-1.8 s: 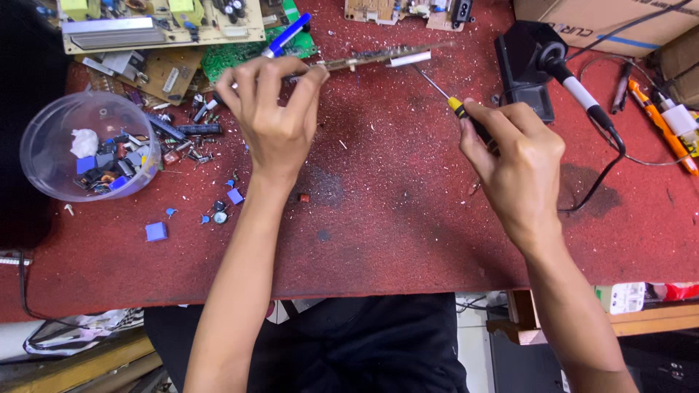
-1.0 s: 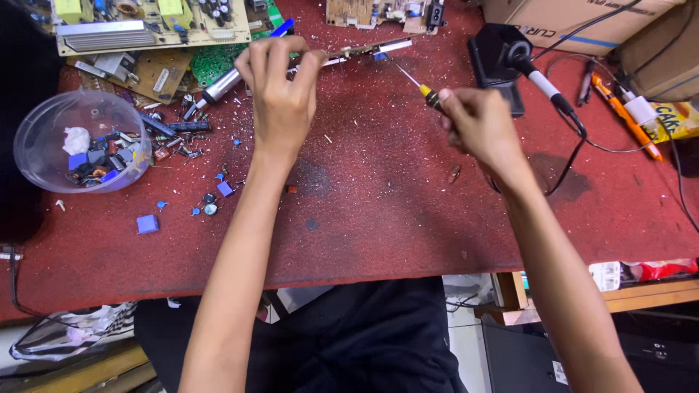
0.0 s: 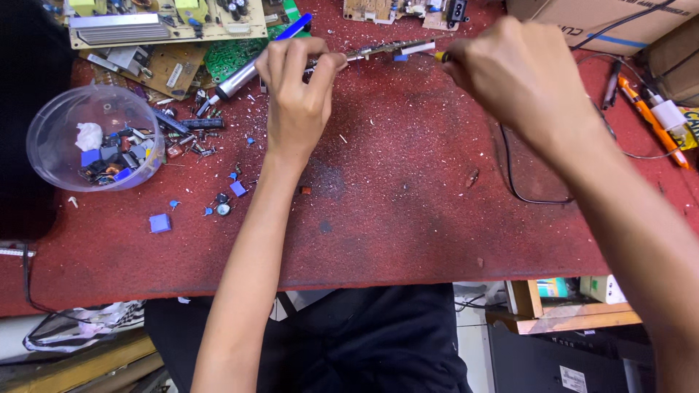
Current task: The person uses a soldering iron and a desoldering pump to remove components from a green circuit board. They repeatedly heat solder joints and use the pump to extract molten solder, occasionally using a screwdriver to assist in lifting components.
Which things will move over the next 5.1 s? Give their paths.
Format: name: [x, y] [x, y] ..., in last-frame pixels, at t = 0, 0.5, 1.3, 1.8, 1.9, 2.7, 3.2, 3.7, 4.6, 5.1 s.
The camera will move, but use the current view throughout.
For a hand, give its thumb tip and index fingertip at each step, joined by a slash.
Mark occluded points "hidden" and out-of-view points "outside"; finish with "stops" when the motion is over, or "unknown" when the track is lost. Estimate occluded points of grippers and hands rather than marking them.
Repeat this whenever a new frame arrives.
yellow and black screwdriver: [448, 58] [456, 60] [455, 63] [471, 72] [464, 71] [474, 60] [472, 85] [459, 60] stops
right hand: [448, 59]/[461, 58] [464, 71]/[464, 51] [451, 74]/[461, 60] [472, 86]/[469, 61] [465, 82]/[462, 56] [481, 71]/[474, 51] [476, 100]/[469, 73] [462, 73]/[459, 48] stops

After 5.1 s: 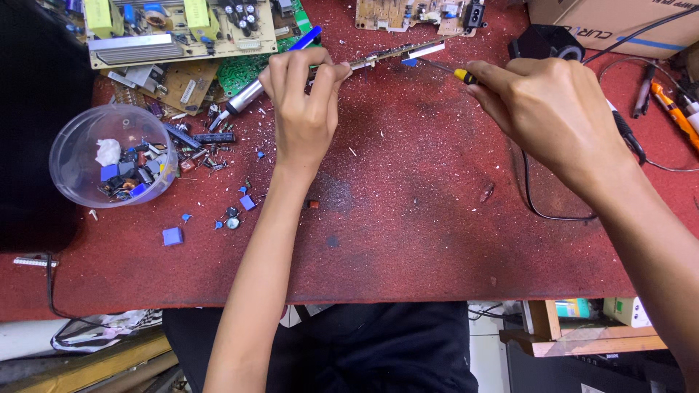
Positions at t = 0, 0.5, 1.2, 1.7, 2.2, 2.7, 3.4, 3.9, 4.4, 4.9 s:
green circuit board with cutouts: [363, 62] [368, 67] [364, 60] [364, 61] [366, 63] [368, 90] [366, 95] [365, 96] [364, 101] [361, 105]
yellow and black screwdriver: [470, 79] [473, 81] [476, 92] [473, 72] [474, 71] [534, 111] [497, 84] [542, 101] [461, 128] [463, 132]
left hand: [343, 61]/[331, 75] [346, 67]/[336, 76] [349, 63]/[337, 64] [346, 64]/[337, 71] [349, 68]/[338, 79] [368, 141]/[368, 133] [362, 164]/[373, 148] [380, 158]/[376, 122] [370, 165]/[371, 128] [369, 164]/[366, 121]
right hand: [474, 93]/[473, 67] [478, 92]/[476, 71] [478, 107]/[478, 81] [478, 86]/[475, 63] [483, 79]/[492, 74] [552, 131]/[548, 98] [510, 95]/[530, 87] [514, 91]/[524, 90] [449, 132]/[450, 117] [441, 137]/[444, 128]

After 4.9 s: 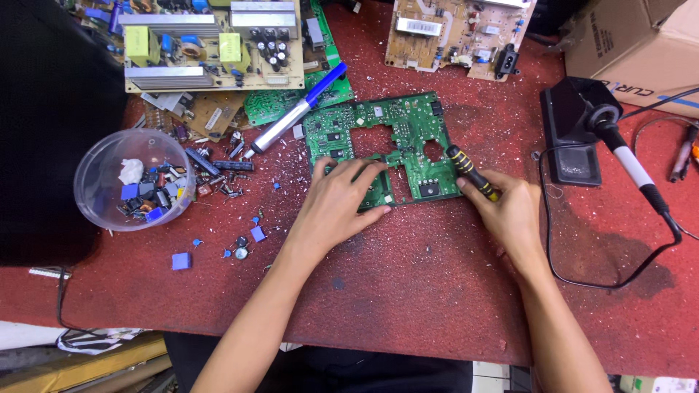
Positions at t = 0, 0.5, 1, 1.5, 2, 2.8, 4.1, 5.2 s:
yellow and black screwdriver: [484, 186] [481, 186] [585, 198] [511, 183] [504, 183] [483, 182] [498, 179] [501, 173]
left hand: [384, 211]/[385, 167] [383, 211]/[385, 169] [399, 218]/[401, 181] [403, 206]/[408, 177] [392, 207]/[390, 160] [389, 207]/[385, 168] [388, 212]/[378, 178] [390, 211]/[381, 178]
right hand: [461, 188]/[465, 178] [457, 183]/[464, 178] [573, 190]/[559, 171] [470, 174]/[479, 173] [466, 173]/[475, 174] [445, 172]/[451, 170] [471, 167]/[475, 167] [483, 158]/[483, 162]

